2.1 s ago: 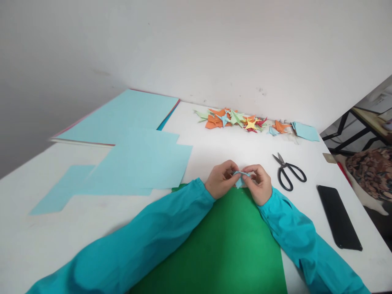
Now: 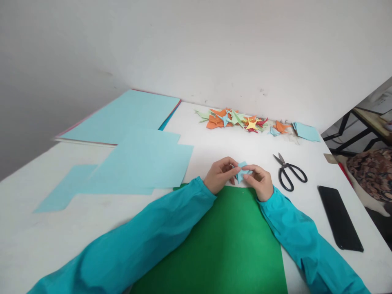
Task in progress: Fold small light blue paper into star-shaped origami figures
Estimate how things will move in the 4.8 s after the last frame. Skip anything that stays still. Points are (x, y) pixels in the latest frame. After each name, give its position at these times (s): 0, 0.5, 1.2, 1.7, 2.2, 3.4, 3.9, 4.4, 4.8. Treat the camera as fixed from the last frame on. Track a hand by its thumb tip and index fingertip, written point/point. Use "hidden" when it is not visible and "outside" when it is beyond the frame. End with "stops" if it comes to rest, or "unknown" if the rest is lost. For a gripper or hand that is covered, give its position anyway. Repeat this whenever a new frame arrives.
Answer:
small light blue origami piece: (243, 171) (243, 172) (242, 173) (242, 171) (242, 175) (243, 178) (243, 179) (240, 183) (241, 179)
left hand: (243, 169)/(238, 169) (243, 170)/(240, 170) (242, 177)/(241, 170) (241, 169)/(239, 162) (240, 175)/(240, 170) (242, 172)/(241, 174) (243, 172)/(242, 175) (242, 170)/(243, 176) (237, 164)/(243, 170)
right hand: (243, 176)/(242, 170) (246, 171)/(248, 173) (246, 172)/(247, 173) (245, 175)/(244, 166) (244, 175)/(244, 171) (246, 173)/(244, 171) (243, 174)/(242, 175) (239, 179)/(240, 181) (241, 177)/(242, 176)

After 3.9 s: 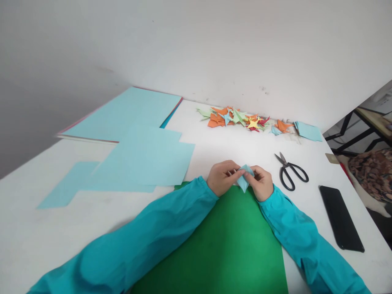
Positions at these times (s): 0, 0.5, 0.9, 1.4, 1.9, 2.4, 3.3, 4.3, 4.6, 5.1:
left hand: (244, 171)/(244, 174) (243, 169)/(245, 175) (239, 163)/(245, 169) (243, 165)/(246, 170) (244, 167)/(243, 177) (245, 172)/(248, 166) (239, 162)/(243, 166) (249, 174)/(245, 178) (249, 177)/(242, 179) (249, 180)/(244, 176)
right hand: (244, 172)/(243, 174) (241, 178)/(241, 180) (243, 176)/(243, 175) (248, 170)/(250, 169) (247, 170)/(250, 170) (243, 173)/(247, 172) stops

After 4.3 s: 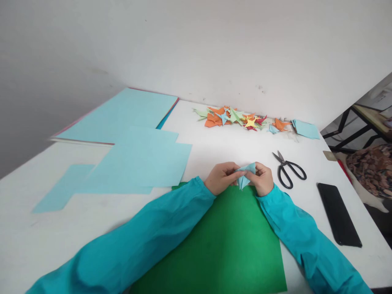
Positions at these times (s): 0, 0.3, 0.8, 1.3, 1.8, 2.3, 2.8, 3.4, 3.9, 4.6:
small light blue origami piece: (246, 174) (245, 176) (246, 173) (246, 176) (243, 179) (243, 181) (245, 180) (246, 180) (241, 184) (238, 188)
left hand: (247, 173)/(243, 177) (246, 176)/(240, 178) (246, 179)/(241, 175) (243, 172)/(242, 170) (243, 176)/(245, 172) (246, 179)/(249, 175) (247, 183)/(250, 180) (246, 184)/(250, 184) (240, 176)/(249, 172) (240, 173)/(240, 181)
right hand: (242, 171)/(246, 172) (246, 171)/(246, 171) (243, 171)/(244, 171) (241, 173)/(245, 169) (238, 176)/(243, 172) (241, 179)/(242, 175) (238, 182)/(241, 178) (237, 183)/(239, 178) (236, 179)/(240, 175) (232, 185)/(238, 184)

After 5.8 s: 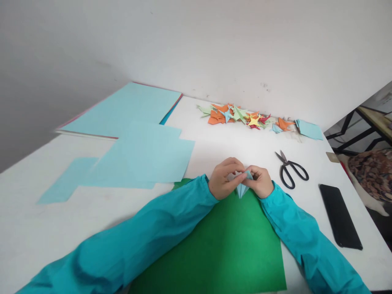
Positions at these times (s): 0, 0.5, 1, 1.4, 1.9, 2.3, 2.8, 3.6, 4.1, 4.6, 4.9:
small light blue origami piece: (244, 183) (247, 178) (246, 168) (242, 169) (241, 170) (240, 169) (241, 171) (244, 179) (246, 180) (244, 179) (244, 177)
left hand: (245, 174)/(247, 176) (246, 173)/(245, 172) (243, 166)/(239, 166) (244, 166)/(238, 166) (245, 168)/(240, 168) (245, 166)/(239, 168) (246, 170)/(242, 170) (241, 171)/(246, 171) (242, 172)/(247, 172) (241, 169)/(242, 168) (240, 166)/(241, 166)
right hand: (238, 180)/(244, 180) (241, 175)/(247, 175) (258, 161)/(248, 168) (250, 165)/(244, 167) (245, 168)/(243, 167) (242, 172)/(242, 168) (243, 171)/(244, 170) (245, 174)/(247, 174) stops

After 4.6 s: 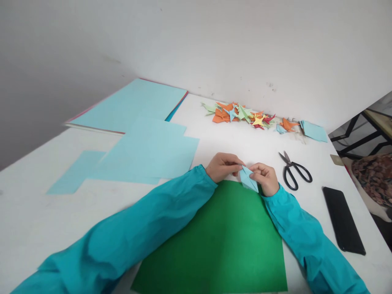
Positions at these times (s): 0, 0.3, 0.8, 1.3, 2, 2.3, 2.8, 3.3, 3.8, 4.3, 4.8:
left hand: (245, 168)/(246, 167) (244, 166)/(245, 165) (244, 164)/(244, 162) (244, 164)/(244, 165) (252, 173)/(246, 170) (250, 170)/(246, 169) (249, 166)/(243, 171) (249, 164)/(246, 168) (247, 162)/(247, 169) (243, 155)/(247, 164) (245, 159)/(244, 166)

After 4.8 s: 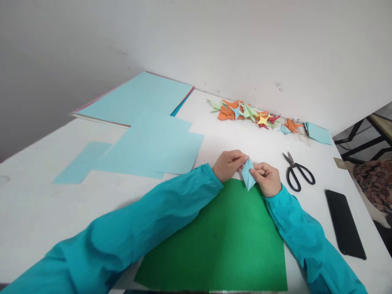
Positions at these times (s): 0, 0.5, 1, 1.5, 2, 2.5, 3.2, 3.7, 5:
small light blue origami piece: (248, 174) (247, 177) (247, 177) (247, 176) (251, 169) (252, 171) (255, 169) (247, 166) (250, 164)
left hand: (249, 157)/(248, 165) (252, 163)/(250, 167) (250, 160)/(249, 168) (254, 162)/(247, 167) (254, 164)/(246, 170) (253, 181)/(243, 176) (256, 178)/(251, 177) (247, 157)/(245, 154) (254, 166)/(249, 171)
right hand: (249, 171)/(250, 171) (248, 171)/(249, 172) (248, 172)/(249, 172) (248, 171)/(249, 172) (254, 165)/(253, 168) (254, 166)/(256, 175) (258, 163)/(259, 171) (245, 173)/(250, 179) (251, 170)/(252, 176)

